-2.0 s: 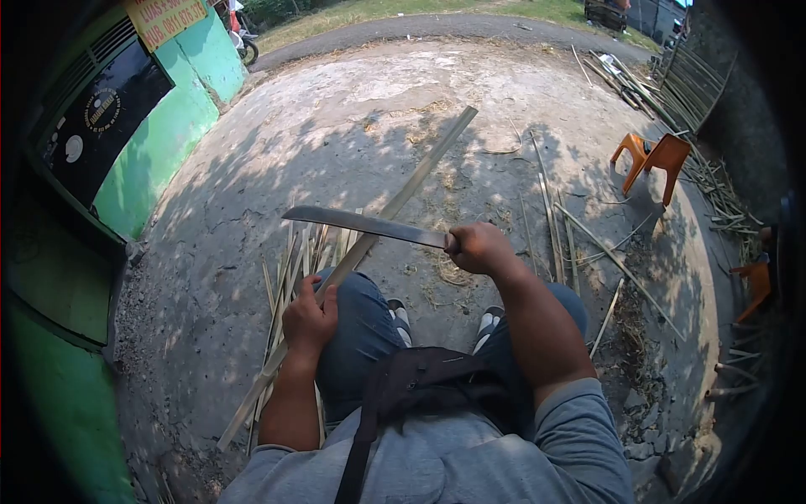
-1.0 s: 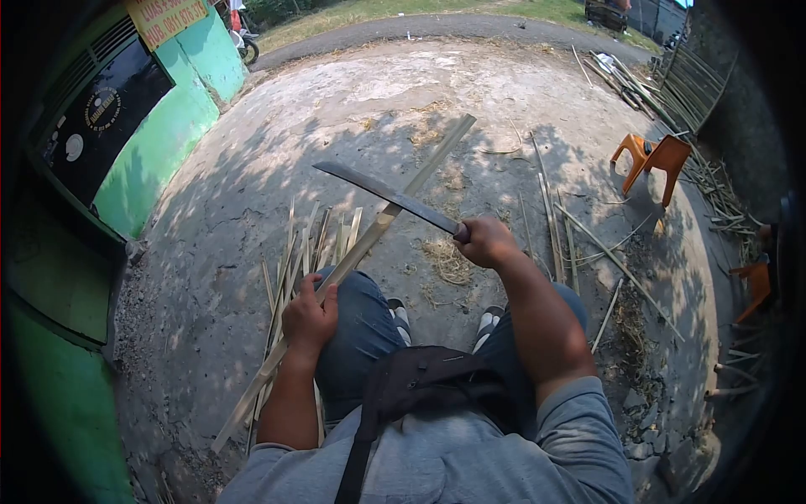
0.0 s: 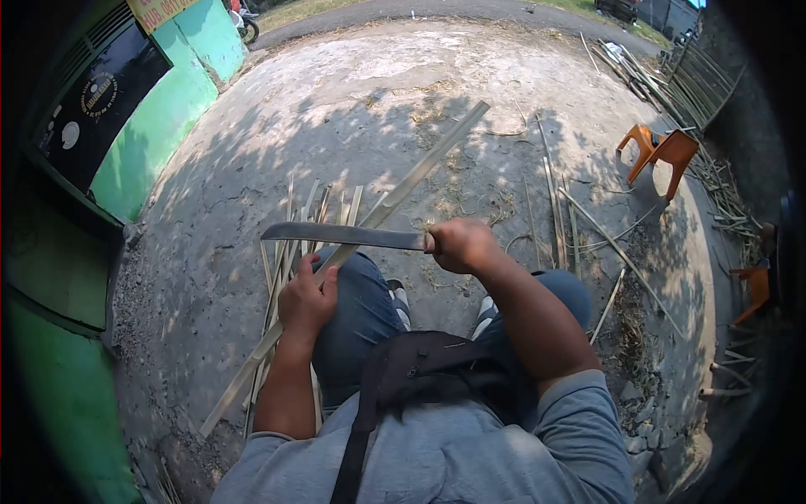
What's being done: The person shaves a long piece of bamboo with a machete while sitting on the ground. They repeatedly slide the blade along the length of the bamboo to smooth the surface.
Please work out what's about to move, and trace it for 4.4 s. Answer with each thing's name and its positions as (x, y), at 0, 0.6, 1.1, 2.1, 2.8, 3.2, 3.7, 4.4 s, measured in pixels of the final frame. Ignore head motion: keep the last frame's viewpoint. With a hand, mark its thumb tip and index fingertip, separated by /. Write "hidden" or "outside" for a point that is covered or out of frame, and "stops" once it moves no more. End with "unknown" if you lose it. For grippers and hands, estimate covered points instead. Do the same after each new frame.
long steel machete: (365, 237) (395, 191) (402, 182) (398, 186) (389, 205) (390, 192) (413, 172) (383, 218)
right hand: (435, 246)/(439, 246) (453, 230)/(455, 227) (463, 213)/(466, 216) (459, 220)/(462, 220) (460, 230)/(460, 227) (451, 227)/(454, 224) (464, 220)/(467, 218) (453, 238)/(452, 235)

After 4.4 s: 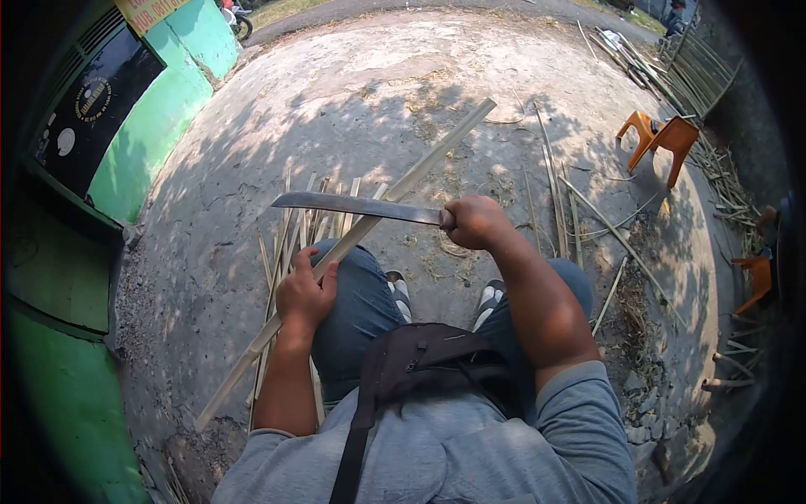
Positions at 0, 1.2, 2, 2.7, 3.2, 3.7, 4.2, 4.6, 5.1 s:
long steel machete: (379, 209) (369, 216) (364, 226) (401, 164) (386, 191) (381, 194) (365, 218) (406, 169) (395, 183)
right hand: (451, 227)/(449, 224) (442, 231)/(442, 229) (437, 232)/(437, 231) (456, 211)/(460, 209) (454, 218)/(455, 213) (451, 218)/(451, 217) (438, 232)/(441, 229) (467, 212)/(465, 209) (458, 213)/(459, 212)

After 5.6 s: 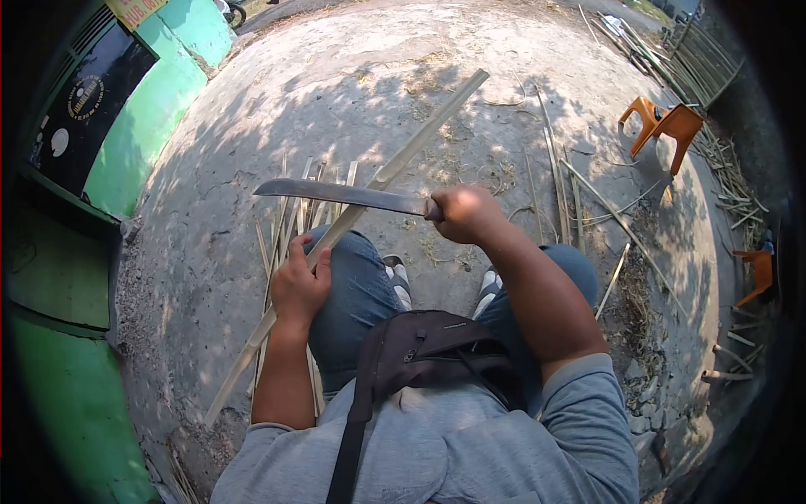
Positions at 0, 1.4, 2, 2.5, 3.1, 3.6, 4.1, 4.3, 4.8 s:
long steel machete: (363, 198) (401, 159) (385, 178) (386, 167) (384, 167) (386, 169) (384, 162) (389, 164) (403, 151)
right hand: (439, 216)/(438, 212) (459, 203)/(459, 198) (455, 207)/(455, 202) (452, 205)/(456, 199) (448, 208)/(452, 200) (447, 210)/(452, 203) (448, 196)/(450, 195) (451, 200)/(455, 198) (459, 197)/(459, 192)

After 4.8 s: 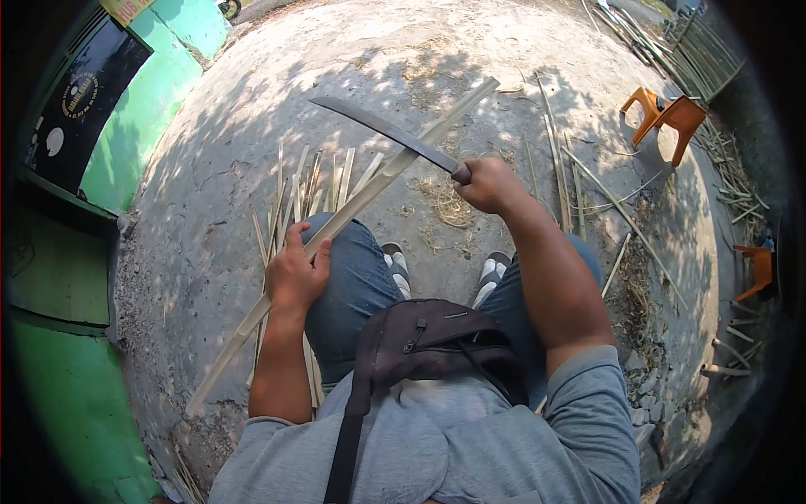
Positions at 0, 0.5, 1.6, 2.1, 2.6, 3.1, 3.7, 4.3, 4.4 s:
long steel machete: (402, 136) (398, 134) (354, 199) (405, 126) (382, 153) (381, 156) (369, 183) stops
right hand: (460, 183)/(459, 178) (459, 178)/(461, 176) (435, 210)/(435, 205) (466, 181)/(464, 175) (456, 189)/(457, 184) (446, 197)/(446, 190) (451, 202)/(449, 199) (441, 201)/(445, 198) (442, 202)/(446, 199)

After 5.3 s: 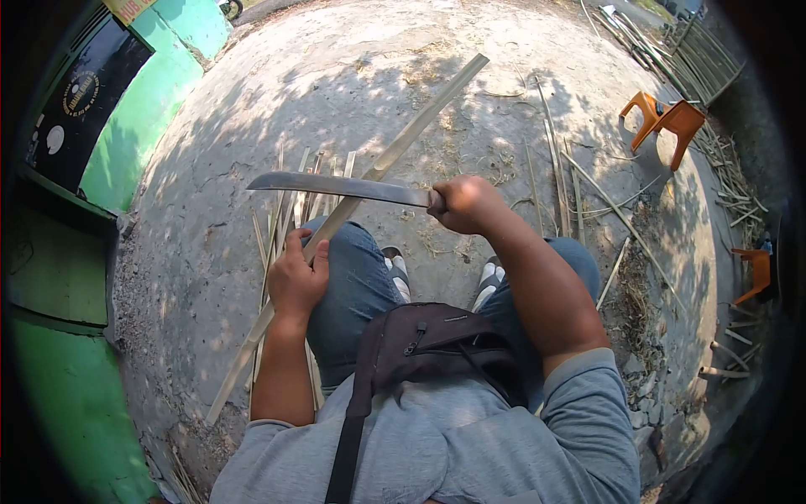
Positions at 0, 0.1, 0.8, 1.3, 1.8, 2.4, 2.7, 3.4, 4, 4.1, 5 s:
long steel machete: (360, 189) (362, 186) (362, 192) (381, 169) (382, 166) (363, 194) (369, 192) (368, 191) (370, 191) (370, 191) (361, 200)
right hand: (437, 206)/(440, 203) (437, 208)/(440, 204) (439, 207)/(438, 202) (453, 199)/(453, 196) (458, 195)/(457, 190) (442, 208)/(444, 205) (452, 205)/(448, 202) (447, 205)/(446, 202) (448, 205)/(450, 203) (448, 204)/(449, 203) (441, 212)/(440, 206)

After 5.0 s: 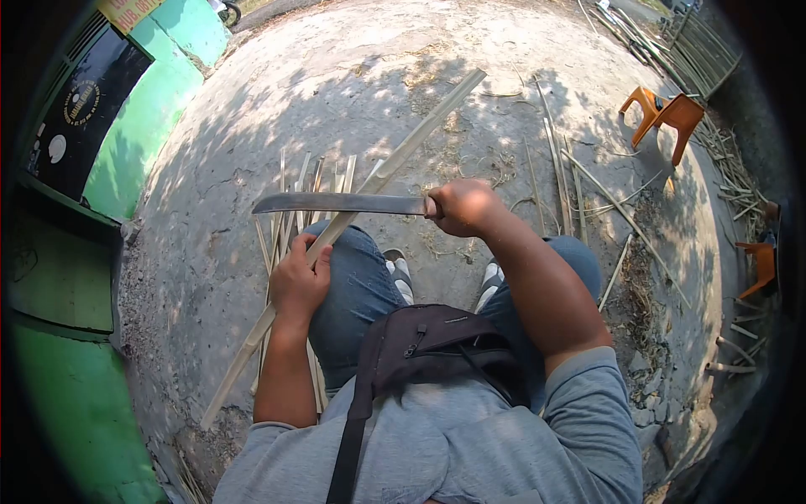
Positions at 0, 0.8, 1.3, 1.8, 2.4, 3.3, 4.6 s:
long steel machete: (360, 204) (370, 195) (370, 195) (394, 150) (387, 156) (363, 200) (409, 128)
right hand: (440, 213)/(439, 208) (448, 206)/(443, 203) (448, 205)/(444, 202) (457, 187)/(460, 186) (454, 188)/(457, 187) (436, 213)/(440, 208) (458, 187)/(462, 180)

